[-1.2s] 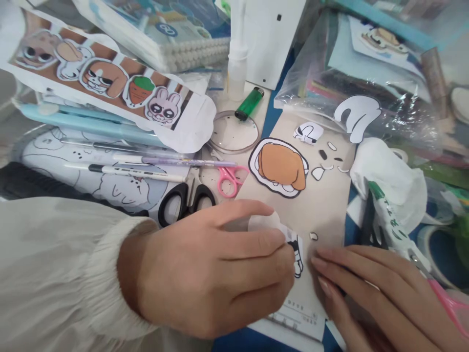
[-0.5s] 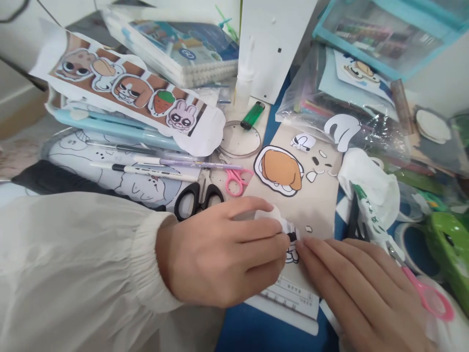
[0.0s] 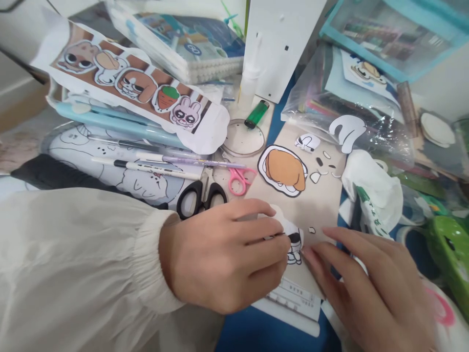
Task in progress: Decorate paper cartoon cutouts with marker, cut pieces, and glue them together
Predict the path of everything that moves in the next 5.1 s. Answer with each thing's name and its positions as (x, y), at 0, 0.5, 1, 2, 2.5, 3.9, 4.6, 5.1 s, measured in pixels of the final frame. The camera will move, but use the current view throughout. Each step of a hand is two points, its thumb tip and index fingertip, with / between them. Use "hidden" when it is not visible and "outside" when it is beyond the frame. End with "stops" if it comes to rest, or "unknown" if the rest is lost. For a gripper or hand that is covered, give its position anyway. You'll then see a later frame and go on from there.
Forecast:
black-and-white cartoon paper cutout: (290, 236) (289, 234) (291, 234) (292, 235) (292, 234) (292, 235) (295, 236) (295, 249)
left hand: (286, 264)/(282, 261) (286, 265)/(279, 266) (283, 259)/(278, 268) (285, 295)/(291, 285) (281, 268)/(282, 267) (276, 273)/(282, 266) (286, 269)/(291, 258) (285, 272)/(296, 248)
right hand: (315, 255)/(311, 249) (307, 244)/(306, 248) (309, 247)/(310, 254) (311, 244)/(310, 248) (309, 244)/(310, 249) (307, 248)/(312, 251) (328, 249)/(322, 246) (322, 275)/(304, 256)

